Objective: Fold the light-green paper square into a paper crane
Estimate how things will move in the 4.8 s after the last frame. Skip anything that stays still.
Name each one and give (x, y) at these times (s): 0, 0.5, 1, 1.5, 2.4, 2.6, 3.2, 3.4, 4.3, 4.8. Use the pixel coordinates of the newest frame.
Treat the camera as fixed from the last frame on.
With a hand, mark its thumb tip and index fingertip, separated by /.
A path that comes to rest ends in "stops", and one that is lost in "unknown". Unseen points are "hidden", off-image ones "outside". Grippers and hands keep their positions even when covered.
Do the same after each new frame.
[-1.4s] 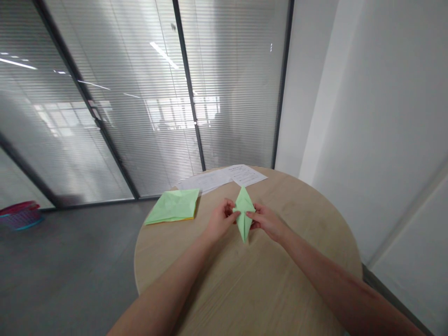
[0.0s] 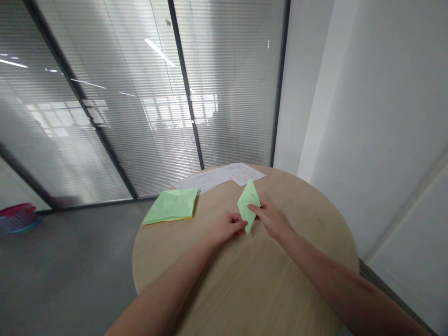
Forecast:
light-green folded origami paper: (249, 204) (255, 198) (251, 199) (254, 200) (242, 210) (242, 210) (240, 208) stops
left hand: (250, 222)/(244, 230) (251, 229)/(246, 236) (249, 224)/(244, 231) (234, 205)/(234, 206) (239, 207)/(236, 205) (237, 209)/(238, 209) (237, 207)/(231, 196) (237, 207)/(233, 197) (238, 213)/(239, 216) (234, 205)/(235, 210)
right hand: (248, 206)/(247, 207) (255, 200)/(254, 200) (251, 202)/(250, 203) (252, 201)/(251, 202) (245, 210)/(243, 200) (247, 210)/(243, 209) (250, 205)/(248, 192) (244, 208)/(240, 209) (244, 213)/(248, 216) (246, 208)/(247, 211)

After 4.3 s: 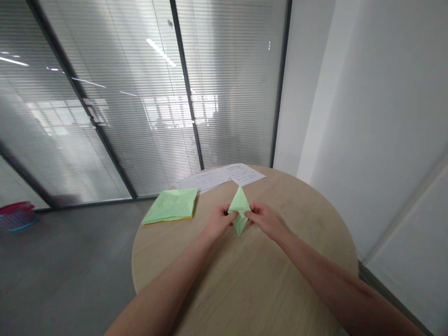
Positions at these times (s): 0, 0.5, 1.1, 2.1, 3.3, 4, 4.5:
left hand: (238, 214)/(239, 216) (234, 206)/(235, 211) (236, 208)/(235, 213) (238, 213)/(239, 216) (235, 206)/(235, 212) stops

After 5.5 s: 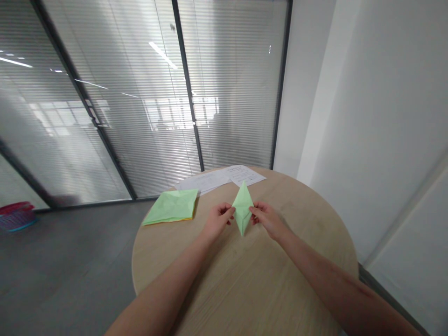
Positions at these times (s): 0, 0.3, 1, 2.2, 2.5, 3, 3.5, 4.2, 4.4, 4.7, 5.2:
left hand: (236, 208)/(234, 213) (236, 208)/(235, 213) (236, 212)/(236, 207) (235, 210)/(237, 208) (235, 209)/(237, 209) (232, 206)/(233, 209) (229, 207)/(229, 207) (236, 211)/(235, 202) stops
right hand: (248, 208)/(248, 211) (247, 209)/(245, 213) (247, 209)/(246, 213) (247, 208)/(245, 213) (247, 208)/(245, 213) (247, 208)/(245, 211) (246, 211)/(249, 205) (245, 215)/(247, 208) (244, 215)/(246, 208) (243, 217)/(246, 209) (245, 213)/(247, 205)

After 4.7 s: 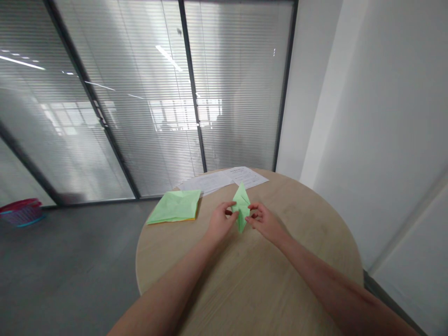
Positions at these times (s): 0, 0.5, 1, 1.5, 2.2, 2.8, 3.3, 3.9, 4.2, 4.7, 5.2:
light-green folded origami paper: (242, 207) (243, 207) (245, 206) (244, 207) (243, 208) (243, 209) (243, 209) (243, 213) (244, 216) stops
left hand: (237, 212)/(236, 204) (237, 215)/(237, 203) (240, 215)/(239, 200) (240, 218)/(239, 200) (235, 218)/(238, 200) (233, 215)/(235, 200) (231, 214)/(235, 200) (234, 212)/(238, 205) (236, 213)/(240, 210) (235, 208)/(246, 210) (240, 211)/(243, 207)
right hand: (246, 218)/(248, 210) (248, 215)/(250, 207) (253, 208)/(252, 201) (254, 209)/(253, 202) (251, 213)/(250, 201) (253, 213)/(250, 200) (253, 214)/(250, 200) (251, 211)/(252, 207) (248, 213)/(252, 209) (251, 209)/(251, 208) (249, 212)/(246, 209)

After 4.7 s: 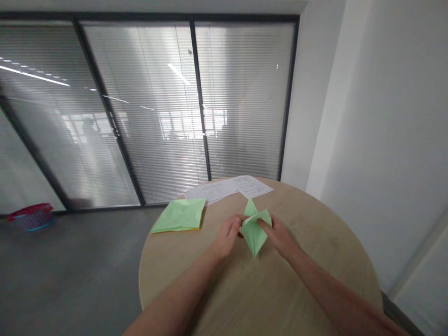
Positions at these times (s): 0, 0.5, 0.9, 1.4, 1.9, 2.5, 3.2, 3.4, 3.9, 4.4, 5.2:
light-green folded origami paper: (255, 228) (252, 227) (248, 228) (245, 230) (243, 236) (246, 237) (249, 239) (250, 238) (249, 238) (246, 237) (246, 234)
left hand: (241, 219)/(252, 221) (245, 221)/(249, 218) (243, 217)/(239, 207) (242, 216)/(241, 227) (244, 221)/(244, 220) (240, 216)/(242, 223) (244, 220)/(241, 226) (246, 221)/(248, 223) (244, 221)/(249, 224) (242, 218)/(246, 220) (240, 219)/(244, 221)
right hand: (257, 220)/(257, 219) (255, 223)/(252, 219) (261, 219)/(252, 216) (254, 226)/(248, 219) (250, 231)/(243, 225) (250, 237)/(247, 227) (252, 231)/(250, 229) (253, 229)/(254, 228) (250, 227)/(253, 225) (247, 239)/(246, 227) (244, 230)/(245, 225)

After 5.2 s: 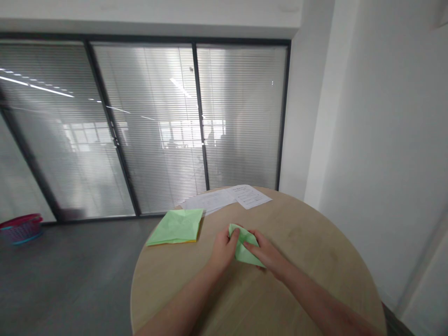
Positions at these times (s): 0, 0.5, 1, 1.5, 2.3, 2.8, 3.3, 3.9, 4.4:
left hand: (239, 230)/(243, 233) (237, 228)/(241, 231) (233, 227)/(239, 230) (239, 226)/(239, 228) (243, 240)/(242, 231) (240, 234)/(237, 227) (236, 227)/(236, 230) (238, 235)/(239, 232) (231, 221)/(237, 224)
right hand: (243, 242)/(244, 236) (241, 252)/(242, 231) (245, 251)/(244, 237) (245, 251)/(242, 237) (245, 252)/(241, 231) (244, 254)/(240, 230) (242, 246)/(239, 228) (243, 244)/(240, 225) (242, 250)/(244, 227)

